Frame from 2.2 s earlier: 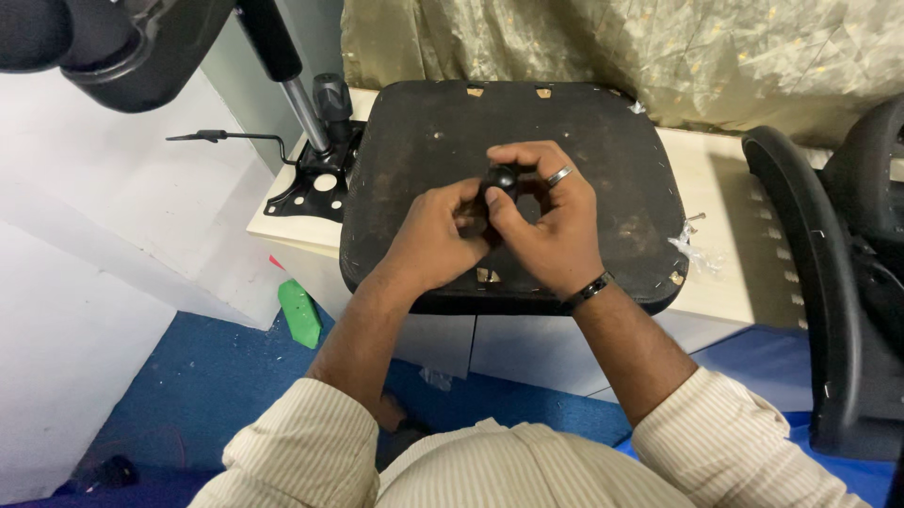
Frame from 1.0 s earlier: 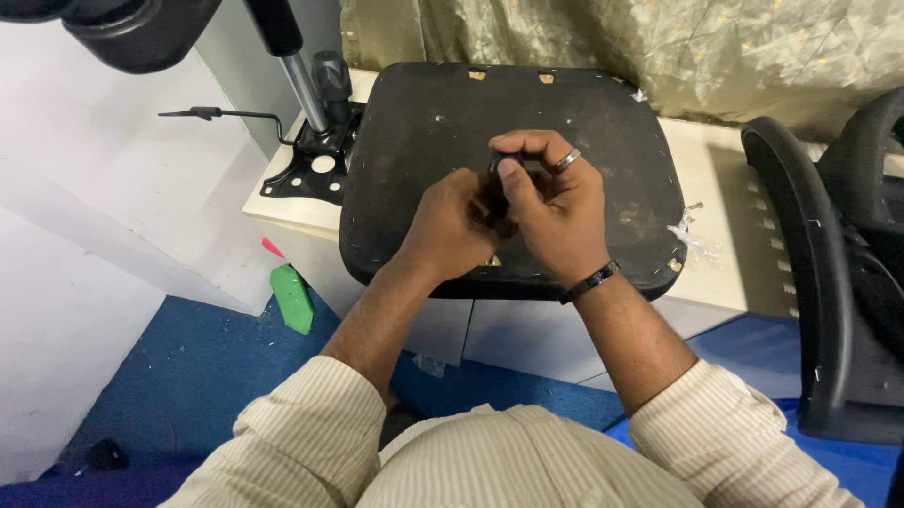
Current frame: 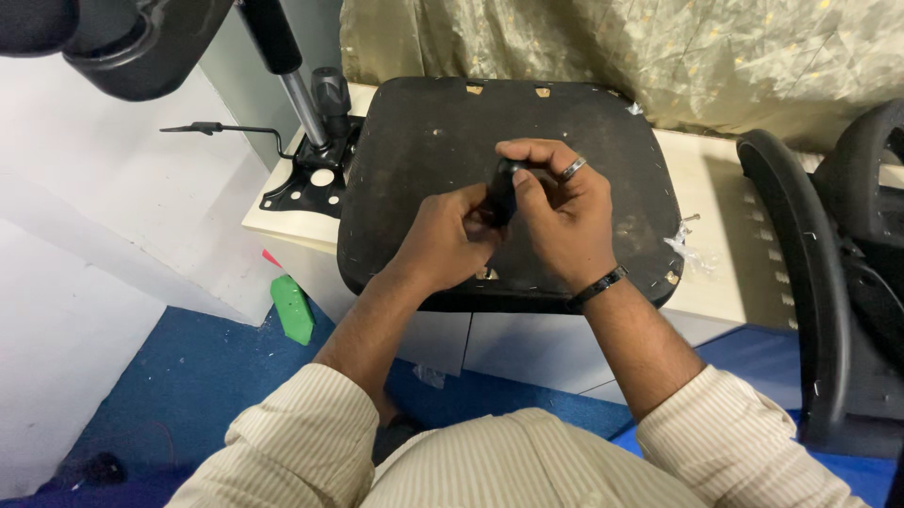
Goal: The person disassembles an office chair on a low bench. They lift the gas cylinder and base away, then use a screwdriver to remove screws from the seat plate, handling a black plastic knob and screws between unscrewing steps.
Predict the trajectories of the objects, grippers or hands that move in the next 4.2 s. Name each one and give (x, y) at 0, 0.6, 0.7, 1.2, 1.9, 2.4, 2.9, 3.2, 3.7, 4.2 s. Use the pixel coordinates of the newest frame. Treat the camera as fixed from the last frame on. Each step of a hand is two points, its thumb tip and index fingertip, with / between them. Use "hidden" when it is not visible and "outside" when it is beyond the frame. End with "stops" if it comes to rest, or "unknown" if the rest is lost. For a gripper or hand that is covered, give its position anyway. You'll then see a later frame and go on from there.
black-handled screwdriver: (501, 202) (489, 202) (497, 202) (509, 202) (511, 202) (506, 205) (502, 206) (503, 205) (479, 197) (498, 203)
left hand: (504, 234)/(506, 216) (513, 223)/(491, 201) (516, 232)/(506, 207) (505, 237)/(493, 230) (511, 235)/(506, 225) (503, 240)/(497, 226) (502, 250)/(494, 243) (499, 253)/(499, 243) (504, 250)/(491, 229) (500, 252)/(503, 237)
right hand: (514, 176)/(508, 155) (493, 187)/(498, 157) (502, 181)/(501, 146) (521, 172)/(512, 137) (512, 175)/(511, 141) (501, 181)/(504, 145) (497, 184)/(503, 148) (515, 183)/(516, 133) (488, 199)/(511, 139) (507, 190)/(512, 138)

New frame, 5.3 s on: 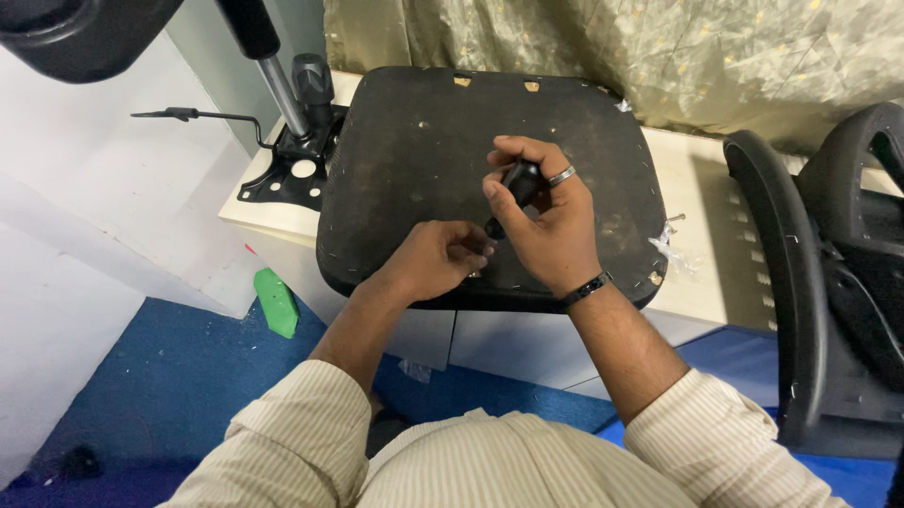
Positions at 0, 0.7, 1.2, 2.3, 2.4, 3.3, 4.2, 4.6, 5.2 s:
black-handled screwdriver: (504, 212) (502, 213) (496, 211) (549, 204) (539, 209) (546, 210) (541, 220) (540, 221) (568, 224)
left hand: (487, 258)/(490, 246) (493, 266)/(476, 259) (491, 265)/(469, 252) (472, 277)/(473, 270) (476, 278)/(466, 272) (491, 281)/(462, 263) (470, 279)/(454, 275) (466, 280)/(460, 274) (477, 266)/(461, 267)
right hand: (490, 187)/(500, 145) (488, 189)/(497, 145) (483, 193)/(490, 149) (532, 171)/(559, 120) (520, 179)/(546, 128) (526, 182)/(550, 130) (526, 192)/(547, 140) (521, 193)/(543, 141) (550, 190)/(575, 140)

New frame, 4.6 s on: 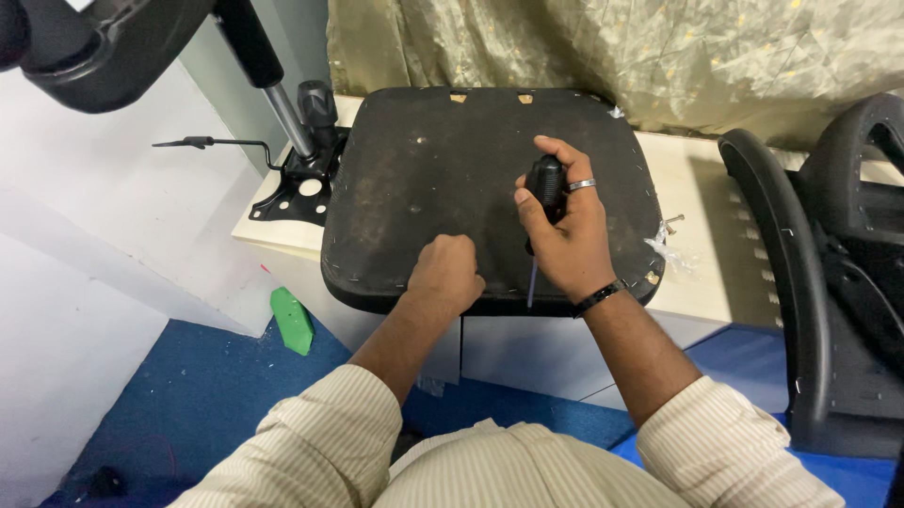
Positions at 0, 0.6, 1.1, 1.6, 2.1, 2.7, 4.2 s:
black-handled screwdriver: (541, 222) (569, 224) (581, 226) (583, 226) (533, 260) (549, 286) (561, 197)
metal screw: hidden hidden hidden (477, 273) (489, 262) (504, 248) (664, 207)
left hand: (473, 282)/(467, 277) (484, 268)/(469, 271) (472, 277)/(460, 270) (489, 264)/(475, 274) (472, 237)/(458, 242) (515, 194)/(508, 214) (595, 193)/(573, 211)
right hand: (521, 195)/(541, 143) (550, 192)/(572, 142) (564, 194)/(590, 142) (564, 191)/(590, 142) (505, 232)/(512, 195) (505, 253)/(505, 244) (678, 215)/(685, 205)

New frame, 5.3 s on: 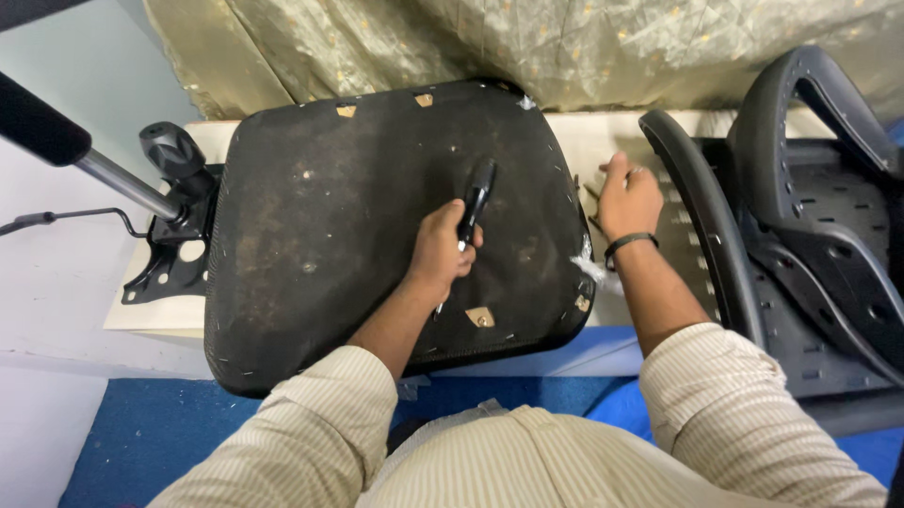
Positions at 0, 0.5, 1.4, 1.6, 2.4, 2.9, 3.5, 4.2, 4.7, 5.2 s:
black-handled screwdriver: (466, 229) (508, 236) (512, 255) (510, 256) (519, 263) (515, 260) (516, 281) (515, 274) (514, 287) (482, 314)
metal screw: (482, 319) (482, 319) (490, 321) (492, 324) (486, 326) (491, 323) (469, 369) (471, 377) (469, 385) (467, 394)
left hand: (459, 199)/(476, 220) (507, 251)/(512, 221) (502, 299)/(505, 287) (503, 303)/(506, 290) (495, 305)/(505, 290) (490, 293)/(504, 285) (480, 287)/(500, 278) (524, 290)/(529, 259) (521, 328)/(501, 255) (485, 330)/(486, 255)
right hand: (617, 155)/(605, 170) (517, 207)/(547, 151) (497, 232)/(516, 181) (488, 233)/(510, 185) (513, 242)/(529, 199) (501, 240)/(515, 212) (541, 246)/(530, 211) (537, 234)/(507, 229) (523, 254)/(520, 219) (498, 295)/(494, 268)

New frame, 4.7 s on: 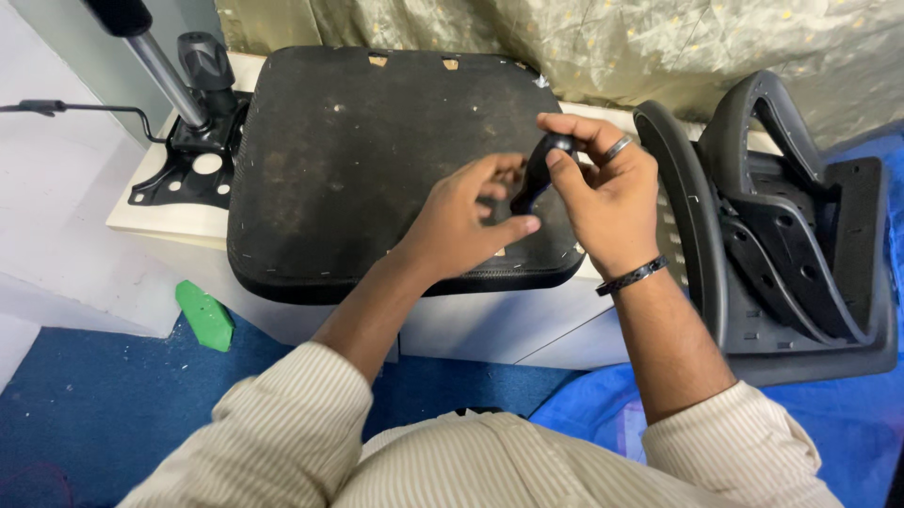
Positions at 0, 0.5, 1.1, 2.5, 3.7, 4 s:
black-handled screwdriver: (534, 186) (512, 193) (531, 208) (504, 199) (498, 196) (510, 196)
left hand: (533, 226)/(521, 164) (513, 206)/(533, 125) (542, 216)/(537, 149) (516, 217)/(520, 145) (493, 222)/(499, 171) (509, 226)/(511, 184)
right hand: (547, 154)/(550, 121) (525, 182)/(527, 154) (524, 203)/(537, 173) (500, 203)/(513, 171) (511, 188)/(504, 163) (511, 197)/(517, 164)

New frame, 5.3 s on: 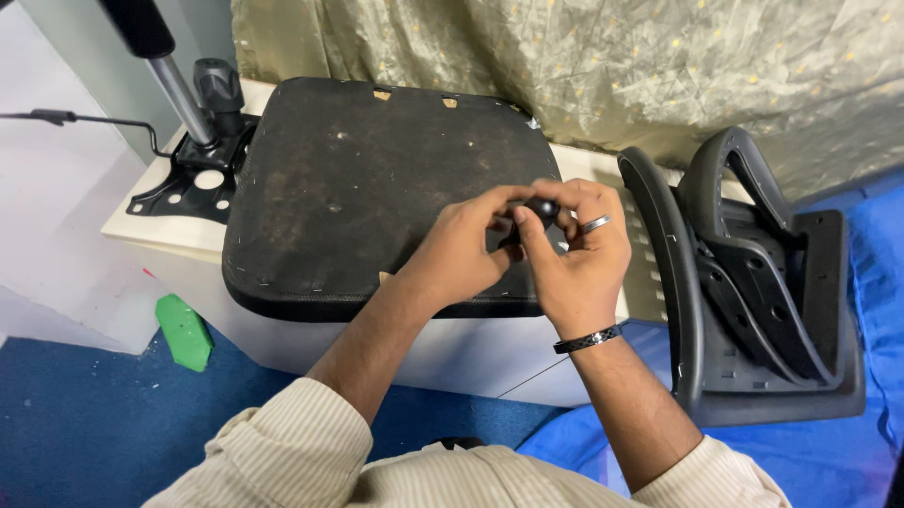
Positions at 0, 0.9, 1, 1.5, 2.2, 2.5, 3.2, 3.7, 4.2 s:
black-handled screwdriver: (528, 223) (523, 203) (531, 204) (547, 208) (507, 205) (517, 208) (521, 213) (513, 217) (504, 217)
left hand: (523, 246)/(532, 190) (541, 228)/(523, 123) (545, 228)/(531, 135) (541, 225)/(533, 153) (537, 226)/(517, 195) (525, 233)/(524, 204) (524, 240)/(520, 196) (534, 239)/(527, 204) (516, 238)/(514, 211)
right hand: (523, 214)/(540, 186) (546, 184)/(538, 162) (559, 173)/(535, 157) (614, 132)/(583, 116) (499, 193)/(523, 181) (536, 194)/(518, 176) (517, 207)/(518, 170) (518, 212)/(523, 179) (505, 218)/(516, 189)

